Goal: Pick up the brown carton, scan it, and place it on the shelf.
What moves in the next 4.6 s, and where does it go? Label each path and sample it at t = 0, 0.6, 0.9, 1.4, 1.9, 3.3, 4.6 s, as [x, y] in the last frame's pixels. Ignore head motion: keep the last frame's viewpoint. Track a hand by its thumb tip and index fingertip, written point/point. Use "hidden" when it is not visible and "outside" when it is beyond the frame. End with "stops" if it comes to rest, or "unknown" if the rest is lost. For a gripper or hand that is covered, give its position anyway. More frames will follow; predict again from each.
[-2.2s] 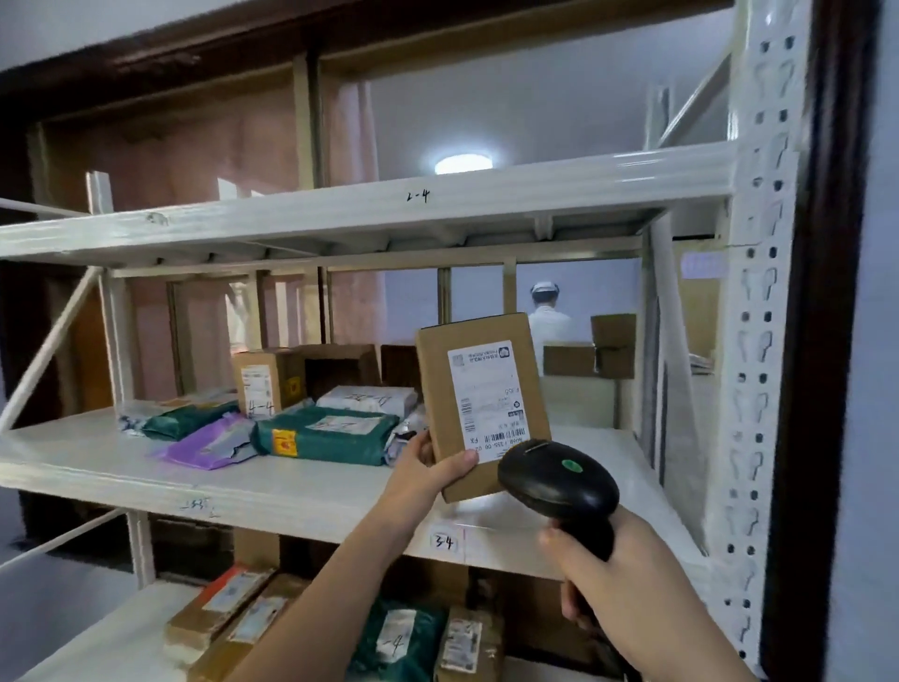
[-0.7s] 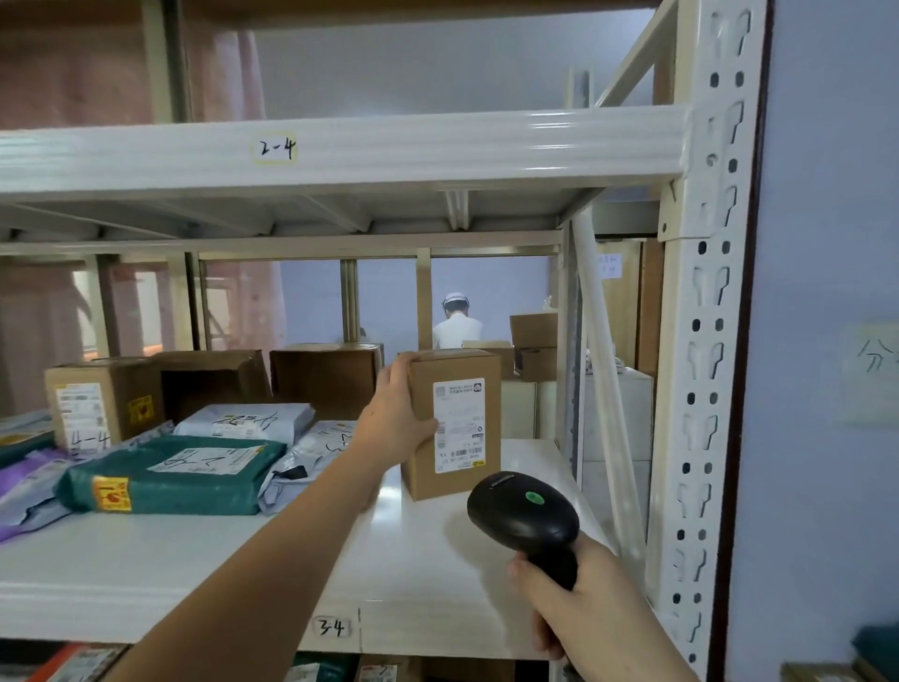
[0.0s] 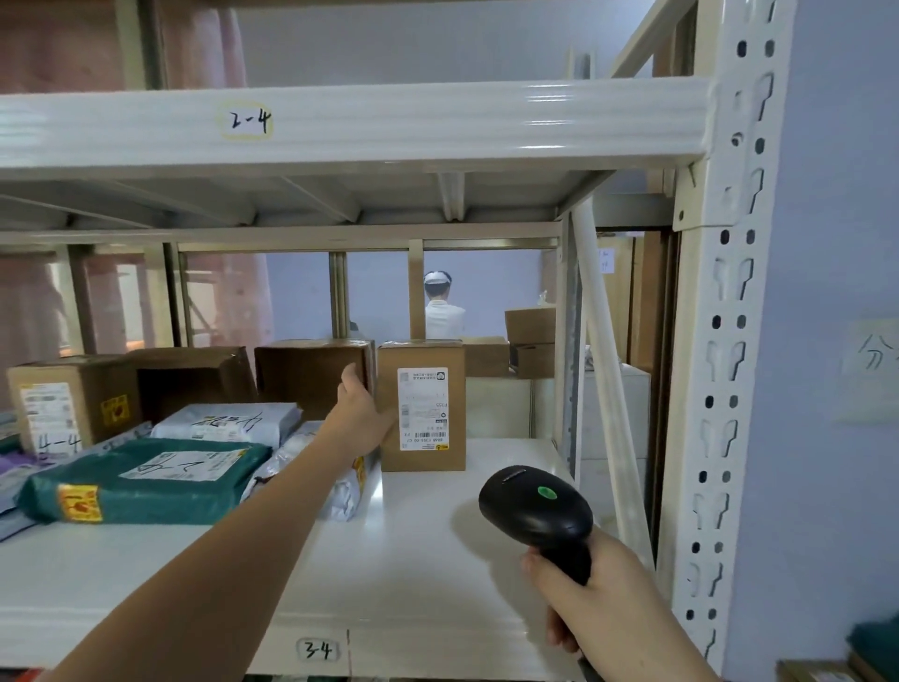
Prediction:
black barcode scanner: [541, 519] [487, 616] outside hidden hidden outside outside
brown carton marked 2-4: [818, 672] [818, 672] [818, 672] [818, 672] [818, 672] [818, 672] outside
left hand: [402, 409]/[353, 363] [430, 515]/[408, 477] [554, 619]/[525, 544] outside outside outside outside
right hand: [526, 553]/[532, 554] [459, 665]/[468, 669] outside unknown

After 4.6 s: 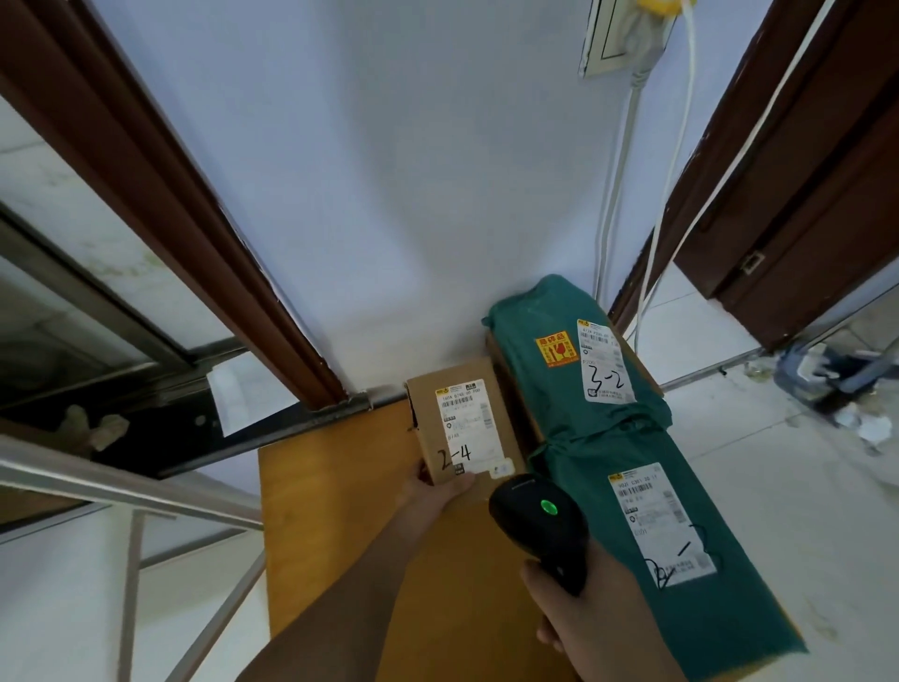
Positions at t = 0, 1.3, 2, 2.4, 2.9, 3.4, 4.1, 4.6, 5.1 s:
black barcode scanner: [544, 525] outside hidden hidden hidden hidden hidden hidden hidden
brown carton marked 2-4: [464, 426] [490, 624] outside hidden hidden hidden hidden hidden hidden
left hand: [478, 477]/[439, 459] outside outside unknown
right hand: [523, 573]/[531, 556] outside unknown

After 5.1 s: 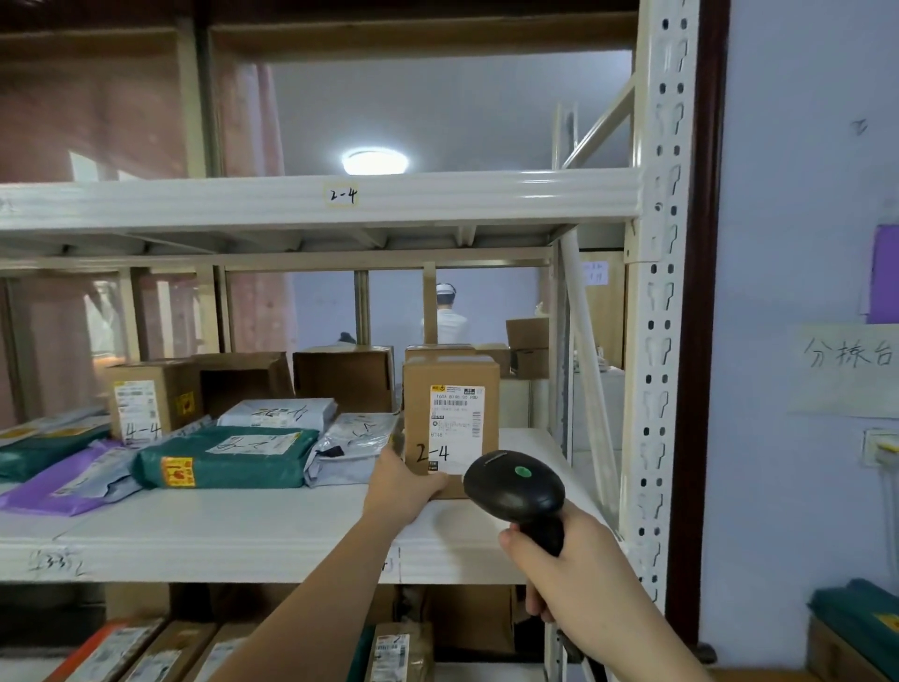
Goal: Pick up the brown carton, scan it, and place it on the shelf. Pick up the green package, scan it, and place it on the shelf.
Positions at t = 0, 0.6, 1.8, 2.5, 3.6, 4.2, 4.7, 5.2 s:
black barcode scanner: [520, 496] [570, 498] outside outside outside outside outside outside
green package marked 3-2: [860, 619] [860, 619] [860, 619] [860, 619] [860, 619] outside [892, 654] [892, 655]
left hand: [460, 475]/[411, 442] [431, 452]/[391, 436] [636, 606]/[602, 553] outside outside outside outside/[896, 679] outside/[887, 665]
right hand: [508, 528]/[512, 530] [556, 531]/[560, 524] outside outside outside outside outside outside

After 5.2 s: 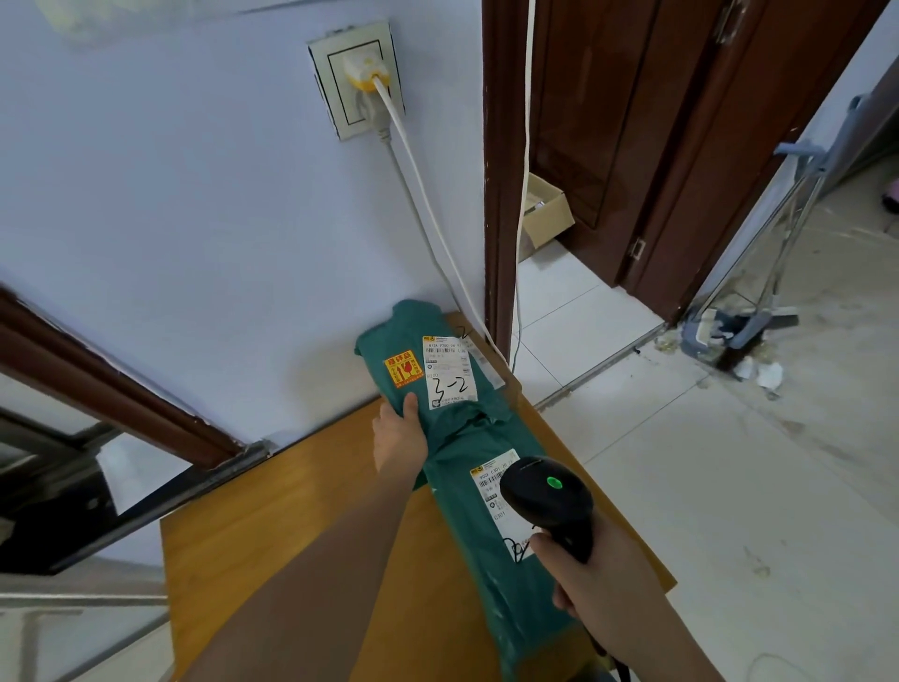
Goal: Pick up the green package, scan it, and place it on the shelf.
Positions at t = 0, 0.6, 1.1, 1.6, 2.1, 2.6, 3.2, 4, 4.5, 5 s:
black barcode scanner: [552, 502] [528, 533] [495, 532] [452, 569] outside outside hidden hidden hidden hidden
green package marked 3-2: [426, 375] [384, 434] [383, 440] [374, 483] [305, 551] outside hidden hidden hidden hidden
left hand: [408, 390]/[402, 408] [390, 440]/[394, 452] [413, 485]/[399, 470] [417, 546]/[396, 508] [344, 634]/[324, 569] outside unknown
right hand: [532, 535]/[546, 543] [510, 574]/[522, 575] [469, 574]/[482, 588] [423, 614]/[430, 622] outside outside unknown

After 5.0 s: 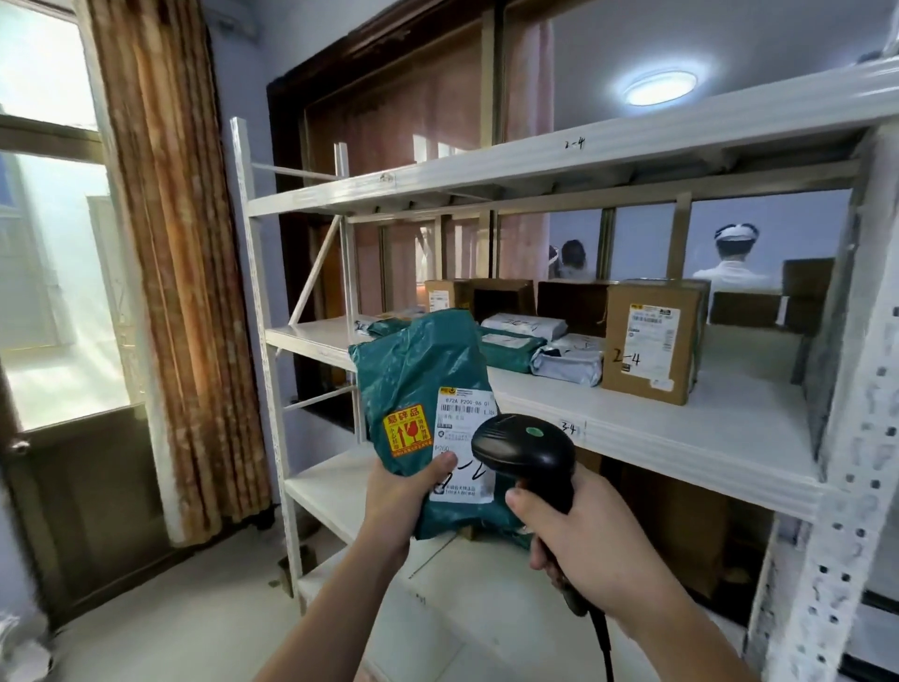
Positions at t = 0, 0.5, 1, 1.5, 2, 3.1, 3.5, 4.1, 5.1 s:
black barcode scanner: [530, 456] [561, 442] [537, 498] [555, 522] [537, 500] [512, 527] [509, 518] [489, 507] outside
green package marked 3-2: [430, 422] [481, 413] [473, 505] [486, 543] [477, 543] [494, 553] [491, 554] stops
left hand: [456, 463]/[438, 442] [502, 456]/[487, 436] [476, 539]/[474, 529] [491, 572]/[483, 569] [474, 556]/[469, 561] [490, 550]/[484, 550] [488, 549]/[479, 543] [473, 516]/[473, 496] outside
right hand: [513, 484]/[515, 477] [541, 463]/[546, 471] [518, 510]/[522, 517] [537, 537]/[542, 543] [519, 512]/[522, 518] [501, 536]/[502, 538] [499, 527]/[500, 530] [475, 516]/[475, 521] outside

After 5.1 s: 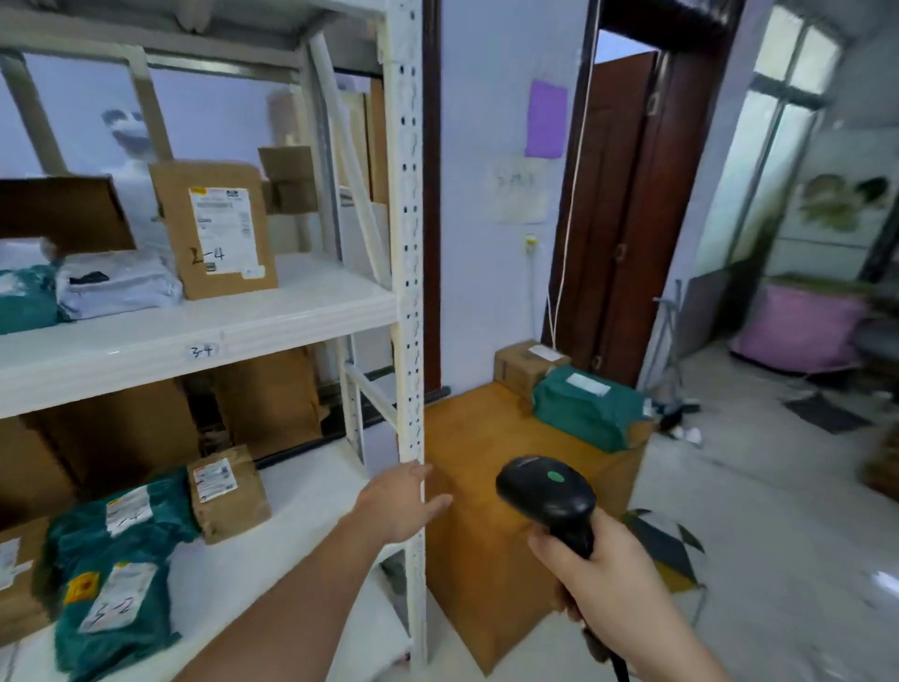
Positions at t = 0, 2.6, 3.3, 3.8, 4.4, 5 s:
black barcode scanner: [552, 499] [622, 350] [613, 357] [605, 361] [620, 374] [628, 367]
long green package: [590, 406] hidden [606, 347] [605, 345] [604, 354] [617, 334]
right hand: [530, 536]/[543, 542] [621, 359]/[625, 359] [614, 366]/[618, 367] [608, 370]/[610, 371] [621, 383]/[624, 381] [628, 378]/[630, 375]

